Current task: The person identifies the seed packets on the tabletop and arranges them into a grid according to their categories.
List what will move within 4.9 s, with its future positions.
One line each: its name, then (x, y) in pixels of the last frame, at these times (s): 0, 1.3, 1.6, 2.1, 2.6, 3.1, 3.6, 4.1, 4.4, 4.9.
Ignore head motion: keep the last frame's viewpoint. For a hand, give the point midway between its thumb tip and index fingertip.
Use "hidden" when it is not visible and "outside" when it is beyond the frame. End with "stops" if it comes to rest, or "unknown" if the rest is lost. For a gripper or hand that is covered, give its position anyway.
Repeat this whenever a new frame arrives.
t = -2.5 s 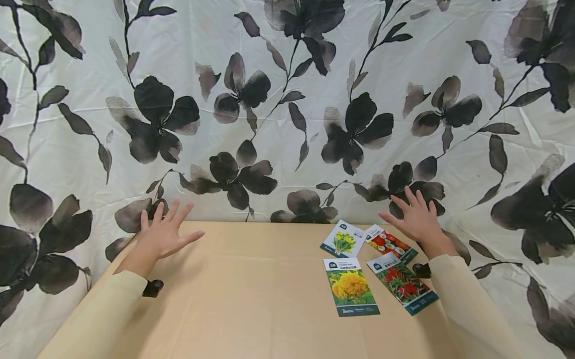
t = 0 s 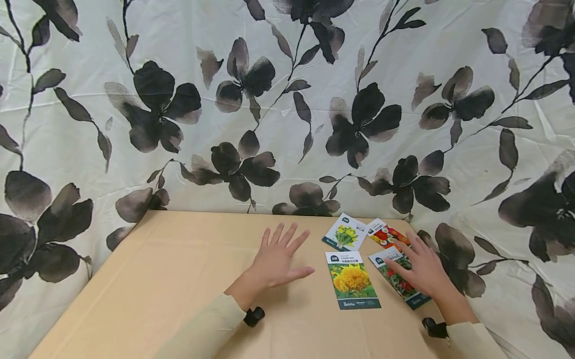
left hand: (309, 251) (356, 274) (360, 277) (367, 280) (367, 286) (366, 288) stops
right hand: (392, 253) (394, 268) (393, 272) (388, 272) (386, 277) stops

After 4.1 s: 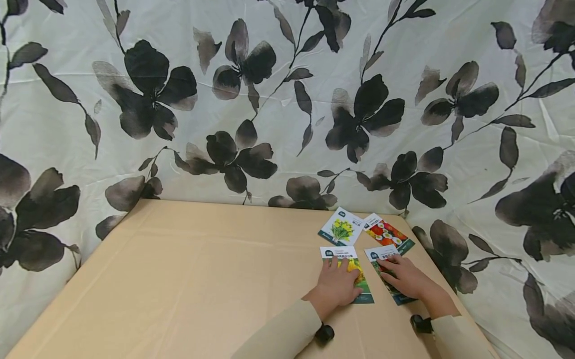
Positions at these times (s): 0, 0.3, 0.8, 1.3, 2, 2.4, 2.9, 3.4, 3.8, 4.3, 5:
yellow flower seed packet: (347, 274) (347, 274) (346, 274) (346, 275) (341, 276) (341, 276) (339, 276) (337, 276) (335, 276) (329, 276) (319, 277)
left hand: (362, 285) (362, 286) (363, 287) (362, 288) (357, 287) (355, 288) (354, 288) (352, 289) (349, 288) (343, 288) (333, 290)

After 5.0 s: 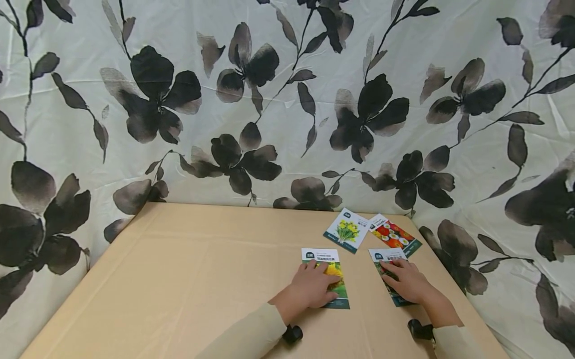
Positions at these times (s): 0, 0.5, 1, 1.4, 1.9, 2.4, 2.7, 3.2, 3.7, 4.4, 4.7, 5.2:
yellow flower seed packet: (325, 278) (318, 278) (308, 278) (304, 278) (295, 278) (286, 276) (280, 276) (270, 277) (264, 279) (258, 278) stops
red chili pepper seed packet: (398, 277) (397, 277) (398, 277) (398, 277) (398, 277) (398, 277) (398, 276) (398, 276) (398, 276) (398, 276) (393, 277) (380, 276)
left hand: (339, 291) (331, 291) (323, 291) (319, 291) (308, 292) (300, 291) (294, 290) (283, 292) (275, 292) (269, 291) stops

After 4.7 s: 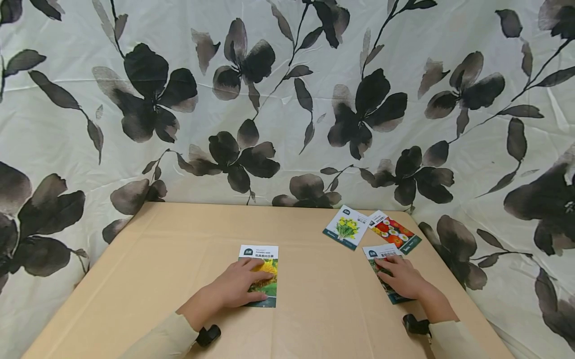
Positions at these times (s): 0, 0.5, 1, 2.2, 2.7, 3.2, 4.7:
red chili pepper seed packet: (393, 273) (379, 273) (375, 273) (367, 273) (363, 273) (362, 273) (350, 272)
right hand: (377, 269) (366, 270) (361, 271) (352, 272) (348, 272) (347, 271) (333, 272)

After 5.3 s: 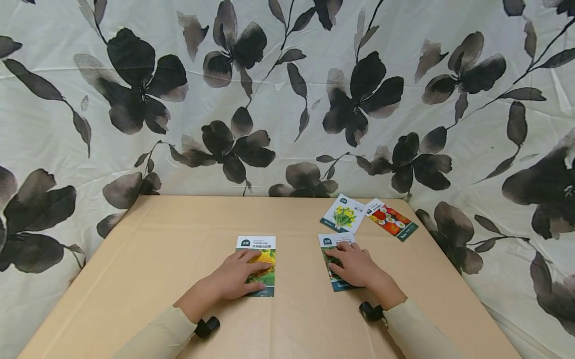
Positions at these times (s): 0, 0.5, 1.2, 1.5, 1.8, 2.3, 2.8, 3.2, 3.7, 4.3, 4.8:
red chili pepper seed packet: (344, 261) (344, 261) (337, 263) (327, 263) (322, 263) (321, 262) (319, 263) (318, 265) (316, 267) stops
right hand: (326, 261) (326, 261) (318, 263) (308, 264) (302, 262) (303, 262) (301, 264) (300, 265) (296, 268) (292, 270) (291, 272)

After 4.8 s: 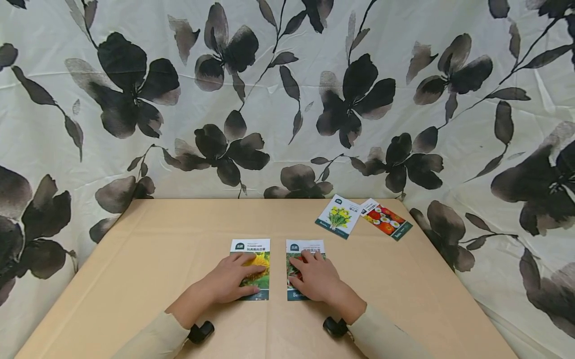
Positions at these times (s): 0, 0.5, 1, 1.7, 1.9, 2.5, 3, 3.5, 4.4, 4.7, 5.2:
right hand: (287, 273) (286, 274) (287, 274) (288, 272) (288, 271) (288, 269) (289, 266) (295, 255) (319, 226) (324, 219) (327, 213)

